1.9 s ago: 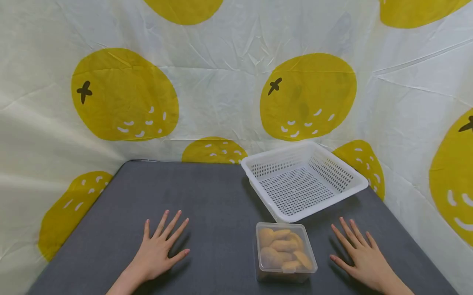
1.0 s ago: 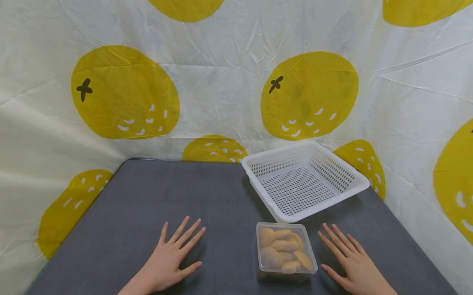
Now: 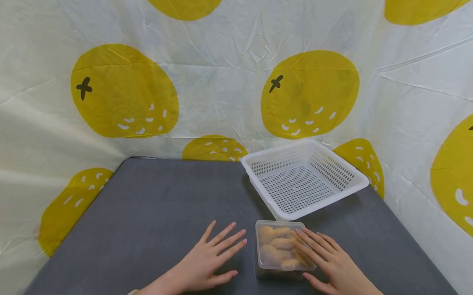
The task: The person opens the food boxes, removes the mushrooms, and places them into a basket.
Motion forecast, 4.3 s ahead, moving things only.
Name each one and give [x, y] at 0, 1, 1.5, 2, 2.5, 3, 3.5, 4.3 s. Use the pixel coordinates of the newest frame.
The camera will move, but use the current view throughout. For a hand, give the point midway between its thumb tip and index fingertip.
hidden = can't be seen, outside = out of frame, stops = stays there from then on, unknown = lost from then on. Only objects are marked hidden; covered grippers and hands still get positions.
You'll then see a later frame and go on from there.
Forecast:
clear plastic box lid: [285, 245] [285, 245] [284, 245] [285, 245] [285, 243] [285, 243] [286, 240] [286, 226]
left hand: [247, 258] [267, 263] [271, 258] [272, 259] [272, 259] [272, 259] [271, 256] [263, 259]
right hand: [302, 259] [287, 262] [287, 261] [286, 262] [288, 259] [291, 261] [306, 257] [315, 233]

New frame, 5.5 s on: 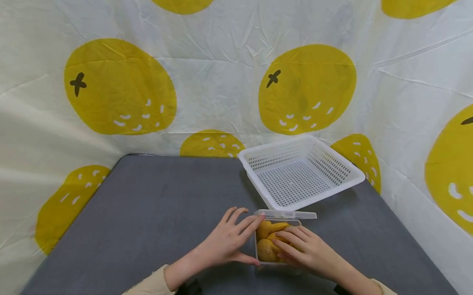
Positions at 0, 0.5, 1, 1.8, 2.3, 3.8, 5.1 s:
yellow-brown mushroom: [268, 250] [268, 250] [266, 249] [268, 250] [274, 246] [346, 200] [288, 149]
right hand: [281, 250] [270, 254] [268, 254] [269, 261] [275, 259] [349, 208] [294, 156]

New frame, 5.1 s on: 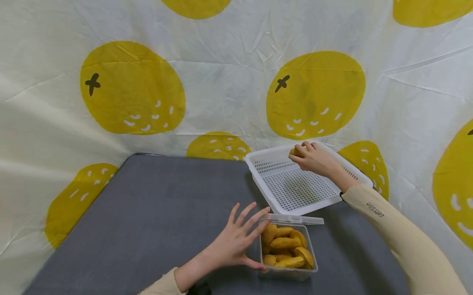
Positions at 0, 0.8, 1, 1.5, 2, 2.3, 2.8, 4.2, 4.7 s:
yellow-brown mushroom: [296, 153] [288, 156] [287, 156] [278, 169] stops
right hand: [301, 161] [292, 164] [291, 164] [292, 163] [300, 169] [312, 179] [324, 198] [290, 248] [278, 242]

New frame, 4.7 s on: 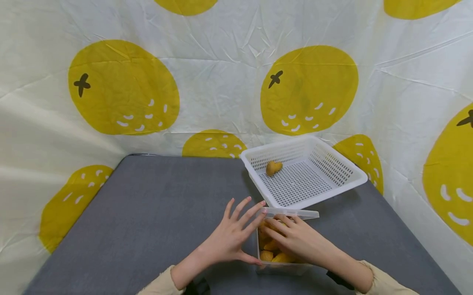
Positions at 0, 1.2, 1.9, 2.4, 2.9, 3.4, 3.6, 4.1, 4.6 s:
yellow-brown mushroom: [265, 229] [267, 234] [272, 234] [288, 235] [317, 234] [347, 214] [349, 201] [333, 175] [313, 156]
right hand: [275, 240] [273, 243] [280, 244] [288, 250] [315, 247] [346, 227] [348, 212] [333, 185] [316, 166]

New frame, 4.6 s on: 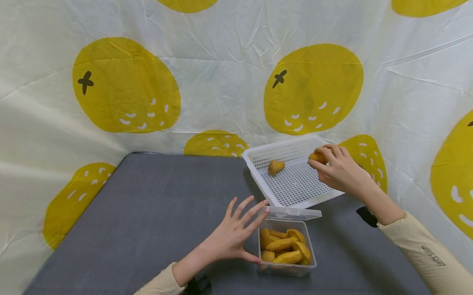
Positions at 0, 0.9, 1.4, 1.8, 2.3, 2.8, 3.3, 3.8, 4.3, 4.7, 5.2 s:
yellow-brown mushroom: [318, 158] [302, 145] [299, 142] [297, 144] [297, 167] stops
right hand: [320, 167] [300, 151] [299, 152] [298, 153] [297, 154] [302, 154] [309, 163] [326, 183] [337, 211] [327, 227] [303, 246]

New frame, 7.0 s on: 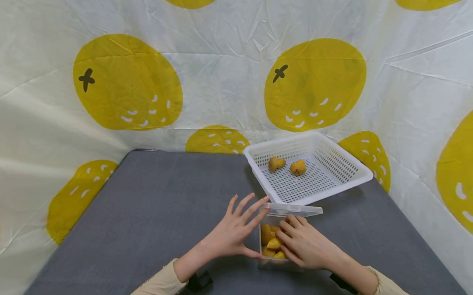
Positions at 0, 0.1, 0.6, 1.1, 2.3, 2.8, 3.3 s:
long-stemmed yellow-brown mushroom: [279, 242] [279, 242] [278, 241] [285, 237] [340, 230] [353, 199] [330, 164]
right hand: [282, 243] [282, 244] [281, 243] [289, 242] [341, 235] [354, 205] [331, 166]

